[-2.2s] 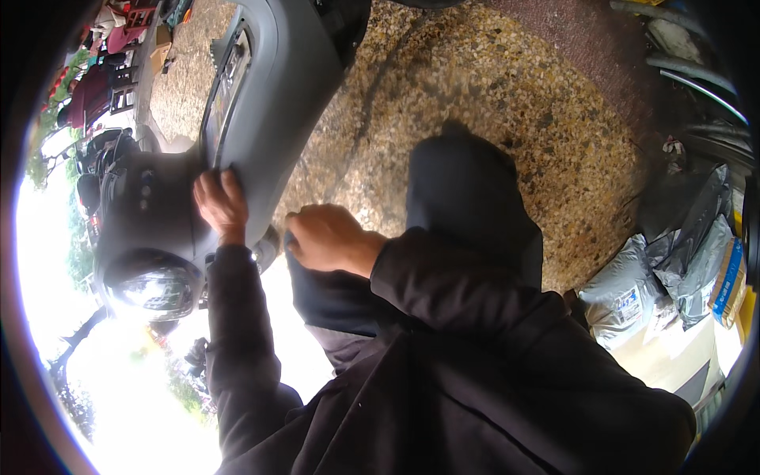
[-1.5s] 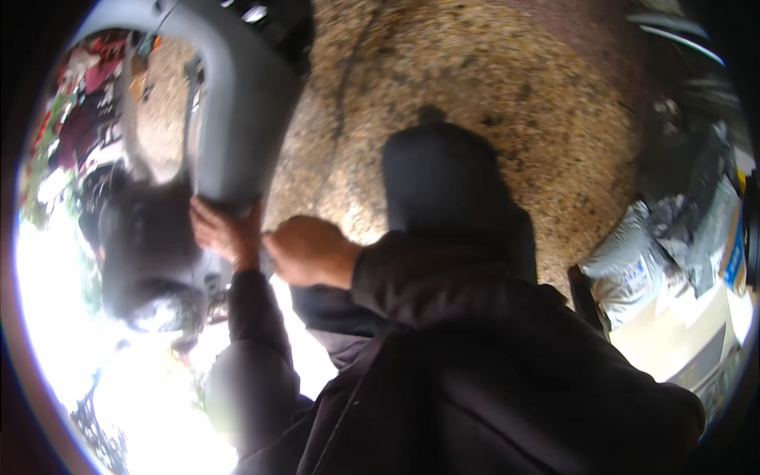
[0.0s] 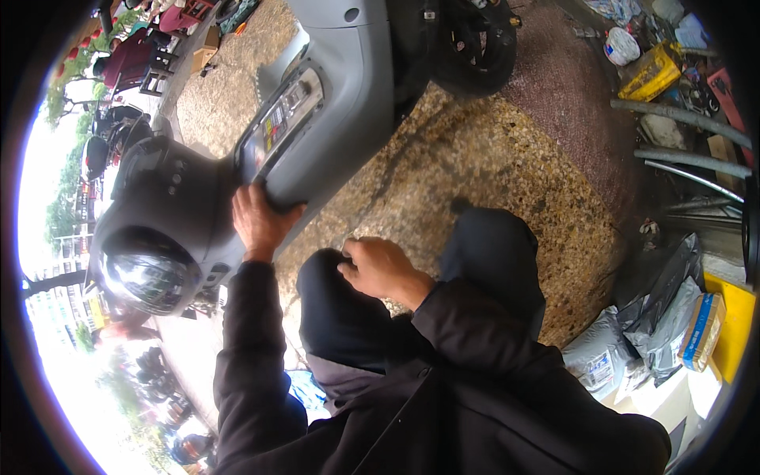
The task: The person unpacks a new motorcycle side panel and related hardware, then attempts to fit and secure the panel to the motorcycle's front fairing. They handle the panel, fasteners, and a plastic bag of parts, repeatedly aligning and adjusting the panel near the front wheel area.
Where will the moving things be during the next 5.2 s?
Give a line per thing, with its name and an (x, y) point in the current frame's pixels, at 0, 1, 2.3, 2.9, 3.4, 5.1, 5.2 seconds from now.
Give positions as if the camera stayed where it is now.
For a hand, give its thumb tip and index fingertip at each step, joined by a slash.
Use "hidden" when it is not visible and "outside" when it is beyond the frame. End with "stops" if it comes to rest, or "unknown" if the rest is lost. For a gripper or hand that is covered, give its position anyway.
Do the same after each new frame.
left hand: (296, 207)/(263, 180) (286, 193)/(264, 185) (291, 447)/(283, 435) (245, 472)/(249, 467) (222, 453)/(230, 453) (117, 202)/(119, 203) (117, 196)/(119, 198)
right hand: (343, 267)/(353, 255) (348, 263)/(359, 254) (396, 402)/(419, 396) (220, 392)/(236, 384) (96, 322)/(97, 314) (104, 326)/(110, 325) (105, 327)/(111, 326)

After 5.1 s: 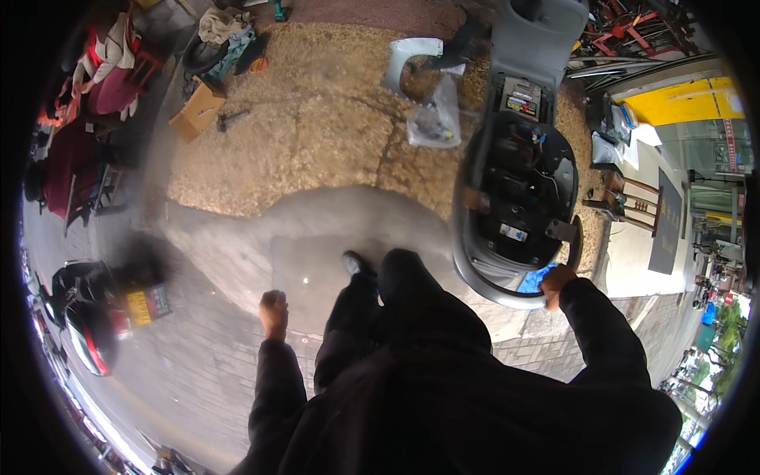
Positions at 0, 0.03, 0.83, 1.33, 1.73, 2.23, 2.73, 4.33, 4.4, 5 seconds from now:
curved silver-grey side panel: (401, 51) (401, 51) (401, 51) (401, 51) (401, 51) (401, 51) (401, 51) (401, 61) (399, 66) (340, 111)
small silver metal fitting: hidden hidden (473, 174) (395, 192) (394, 153) (368, 60) hidden hidden hidden hidden
left hand: (287, 296)/(287, 297) (280, 288)/(282, 291) (237, 180)/(239, 183) (220, 104)/(218, 102) (252, 40)/(249, 42) (244, 10)/(241, 12) outside (430, 46)/(432, 46) (428, 49)/(430, 48) (430, 74)/(438, 78)
right hand: (552, 304)/(549, 296) (553, 303)/(549, 296) (460, 179)/(469, 178) (379, 187)/(391, 196) (380, 146)/(387, 157) (356, 54)/(363, 66) (346, 23)/(350, 35) (388, 96)/(383, 106) (389, 100)/(383, 109) (320, 128)/(320, 134)

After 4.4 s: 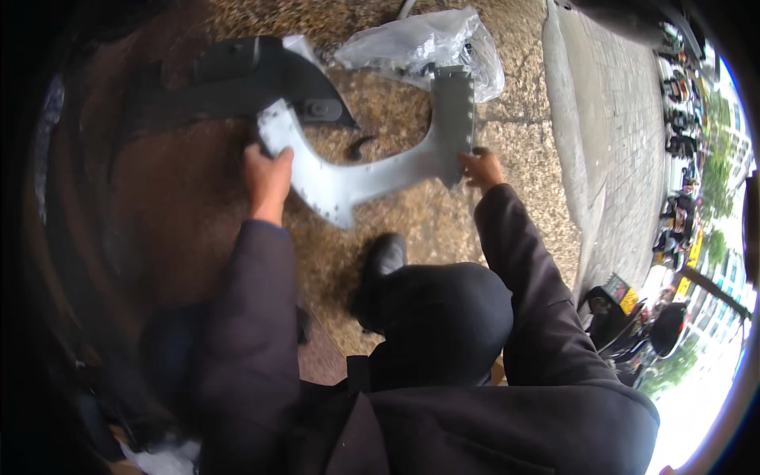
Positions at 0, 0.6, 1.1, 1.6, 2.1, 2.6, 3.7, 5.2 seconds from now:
curved silver-grey side panel: (380, 176) (467, 219) (461, 227) (467, 212) (467, 212) (467, 212) (467, 212) (472, 221)
clear plastic bag of parts: (425, 45) (425, 45) (421, 58) (412, 43) (415, 44) (412, 44) (447, 89) (444, 81)
left hand: (289, 144)/(271, 144) (379, 96)/(370, 77) (398, 26)/outside (387, 9)/outside (374, 50)/(369, 7) (354, 37)/(351, 24) (378, 50)/(376, 42) (442, 176)/(428, 167)
right hand: (458, 153)/(463, 156) (520, 228)/(522, 223) (522, 231)/(530, 234) (466, 112)/(461, 104) (471, 123)/(472, 108) (465, 103)/(465, 92) (478, 173)/(490, 162) (458, 231)/(450, 231)

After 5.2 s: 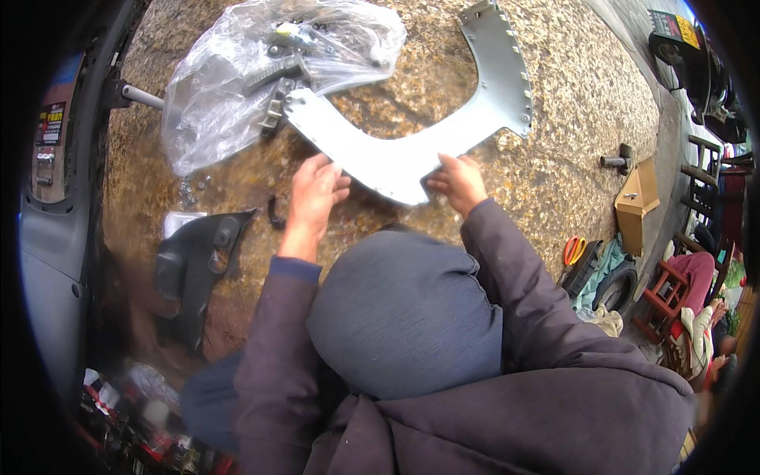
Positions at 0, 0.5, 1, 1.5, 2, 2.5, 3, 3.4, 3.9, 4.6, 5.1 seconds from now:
curved silver-grey side panel: (430, 145) (434, 123) (473, 114) (446, 82) (441, 63) (411, 63) (193, 101) (199, 82) (278, 132) (251, 140) (194, 140)
left hand: (337, 162)/(332, 157) (317, 145)/(315, 140) (297, 133)/(289, 115) (303, 141)/(278, 127) (351, 160)/(310, 101) (242, 100)/(255, 72) unknown
right hand: (442, 154)/(440, 157) (450, 132)/(444, 130) (485, 130)/(477, 125) (455, 100)/(454, 95) (447, 95)/(443, 87) (426, 113)/(416, 106) (281, 82)/(274, 85) (276, 62)/(273, 62) (325, 139)/(309, 113) (312, 122)/(305, 112) (347, 124)/(317, 128)

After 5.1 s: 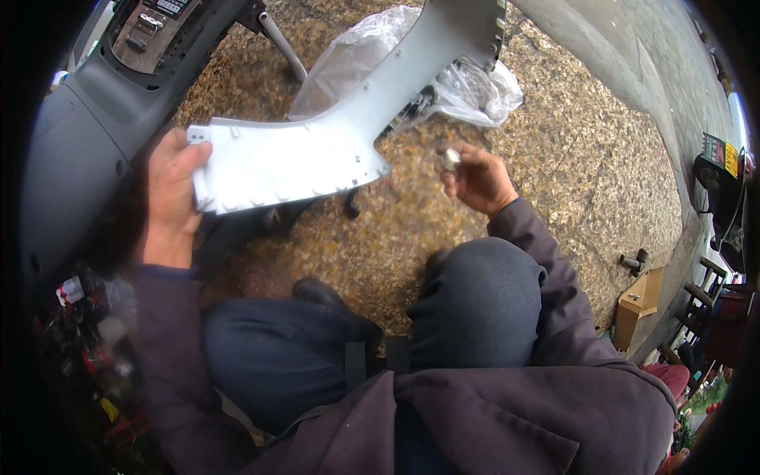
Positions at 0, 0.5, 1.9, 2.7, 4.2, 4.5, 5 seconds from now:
curved silver-grey side panel: (374, 104) (395, 105) (266, 131) (290, 99) (285, 104) (291, 98) (301, 104)
clear plastic bag of parts: (398, 65) (398, 65) (398, 65) (398, 65) (424, 77) (437, 73) (433, 74)
small silver metal fitting: (450, 159) (418, 139) hidden (403, 144) (401, 152) stops
left hand: (205, 142)/(203, 141) (213, 137)/(209, 134) (110, 225)/(100, 177) (103, 261)/(90, 221) (102, 259)/(90, 221) (104, 261)/(90, 222) (118, 241)/(106, 207)
right hand: (466, 157)/(440, 148) (451, 139)/(411, 119) (439, 129)/(435, 125) (406, 145)/(407, 135) (410, 118)/(421, 95) (343, 109)/(343, 65) (350, 121)/(349, 88)

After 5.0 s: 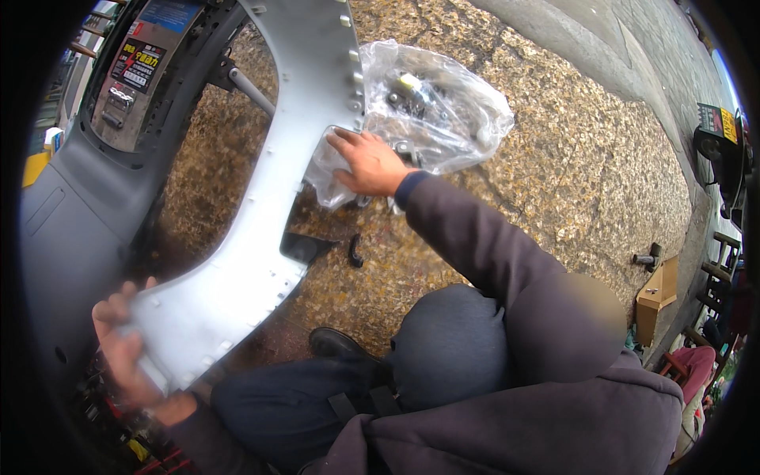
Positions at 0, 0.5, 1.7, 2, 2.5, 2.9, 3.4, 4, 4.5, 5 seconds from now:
curved silver-grey side panel: (280, 178) (284, 187) (282, 211) (291, 212) (287, 207) (290, 205) (280, 204) (250, 223) (216, 266) (225, 329)
clear plastic bag of parts: (416, 113) (414, 117) (398, 118) stops
left hand: (134, 338)/(115, 307) (147, 315)/(130, 282) (156, 326)/(139, 290) (151, 317)/(137, 286) (144, 311)/(127, 288) (143, 307)/(129, 278) (135, 321)/(118, 291) (129, 372)/(108, 344) (125, 394)/(108, 372) (149, 424)/(137, 412)
right hand: (339, 172)/(333, 137) (370, 173)/(373, 163) (383, 186)/(388, 180) (386, 192)/(391, 188) (399, 205)/(402, 203) (402, 204)/(404, 202) (406, 210)/(409, 207) (408, 222)/(413, 221) (411, 230)/(416, 227) (426, 186)/(428, 185)

